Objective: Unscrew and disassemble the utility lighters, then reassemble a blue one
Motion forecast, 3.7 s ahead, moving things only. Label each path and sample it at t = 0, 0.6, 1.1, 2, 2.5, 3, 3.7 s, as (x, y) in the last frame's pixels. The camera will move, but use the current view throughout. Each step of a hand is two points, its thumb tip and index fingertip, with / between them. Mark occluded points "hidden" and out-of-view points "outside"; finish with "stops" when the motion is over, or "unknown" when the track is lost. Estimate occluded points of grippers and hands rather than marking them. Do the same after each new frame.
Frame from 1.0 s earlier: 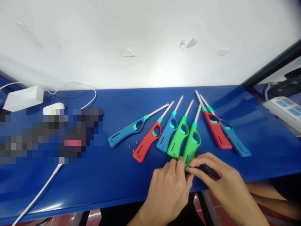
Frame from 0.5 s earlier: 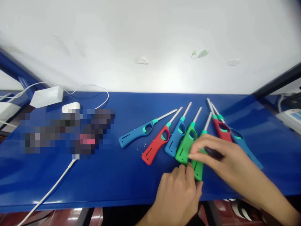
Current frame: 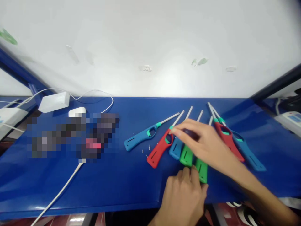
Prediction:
dark purple-handled screwdriver: (191, 134) (239, 166) (248, 167) (276, 171) hidden hidden hidden
red utility lighter: (226, 136) (225, 140) (223, 144) (220, 143) stops
left hand: (199, 186)/(195, 172) (199, 175)/(197, 184) (222, 183)/(220, 161) (218, 173)/(216, 158) (216, 172)/(215, 163) (219, 172)/(216, 157) (220, 173)/(217, 157)
right hand: (174, 131)/(172, 134) (225, 154)/(222, 145) outside outside/(274, 170) (295, 159)/(269, 175) (297, 148)/(278, 170) (299, 145)/(279, 162)

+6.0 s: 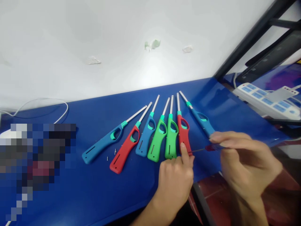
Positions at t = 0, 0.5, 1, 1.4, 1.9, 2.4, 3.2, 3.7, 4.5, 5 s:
dark purple-handled screwdriver: (214, 148) (212, 144) (214, 147) (216, 146) (215, 149) (215, 147) (216, 147) (216, 147) (206, 155) (205, 155)
right hand: (217, 146)/(223, 144) (214, 145)/(220, 137) (212, 149)/(222, 141) (217, 146)/(223, 140) (216, 154)/(221, 153) (218, 147)/(220, 140) unknown

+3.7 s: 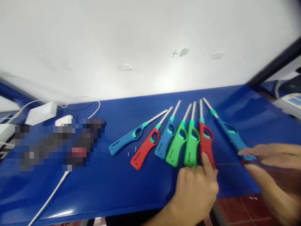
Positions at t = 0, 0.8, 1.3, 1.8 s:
dark purple-handled screwdriver: (252, 163) (235, 171) (234, 170) (233, 172)
right hand: (242, 162)/(258, 161) (212, 161)/(210, 162) (214, 165)/(213, 163) (215, 164)/(216, 162)

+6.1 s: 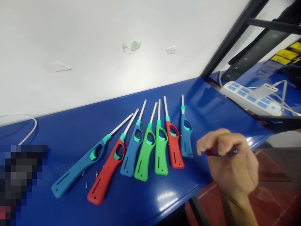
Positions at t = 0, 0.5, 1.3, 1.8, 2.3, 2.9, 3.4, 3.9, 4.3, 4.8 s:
dark purple-handled screwdriver: (216, 152) (218, 145) (214, 159) (214, 156) (212, 160) (212, 160) (212, 159) (213, 153) (209, 152) (212, 156)
right hand: (234, 145)/(219, 154) (238, 142)/(223, 142) (210, 155)/(219, 153) (219, 155)/(222, 147) (217, 159)/(214, 163) (207, 159)/(219, 159) (211, 160)/(219, 146) (209, 152)/(230, 144) (212, 152)/(220, 144) (211, 153)/(221, 144)

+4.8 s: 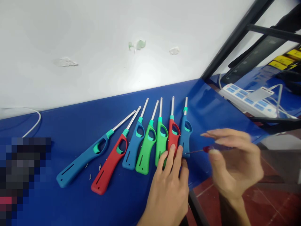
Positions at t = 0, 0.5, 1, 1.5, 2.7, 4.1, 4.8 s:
dark purple-handled screwdriver: (211, 149) (208, 146) (247, 150) (205, 158) (219, 152) (210, 156) (211, 151)
left hand: (186, 177)/(187, 159) (184, 177)/(186, 160) (186, 178)/(186, 160) (183, 178)/(187, 160) (184, 179)/(193, 159) stops
right hand: (210, 147)/(220, 137) (206, 148)/(218, 136) (237, 148)/(246, 131) (185, 153)/(187, 153) (229, 150)/(227, 154) (221, 157)/(210, 150) (216, 152)/(215, 148)

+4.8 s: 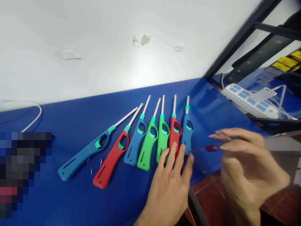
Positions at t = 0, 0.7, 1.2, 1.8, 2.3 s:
dark purple-handled screwdriver: (214, 148) (214, 147) (213, 147) (212, 158) (207, 155)
right hand: (219, 149)/(219, 145) (218, 149)/(218, 141) (212, 143)/(228, 147) (194, 152)/(189, 152) (190, 151)/(189, 152)

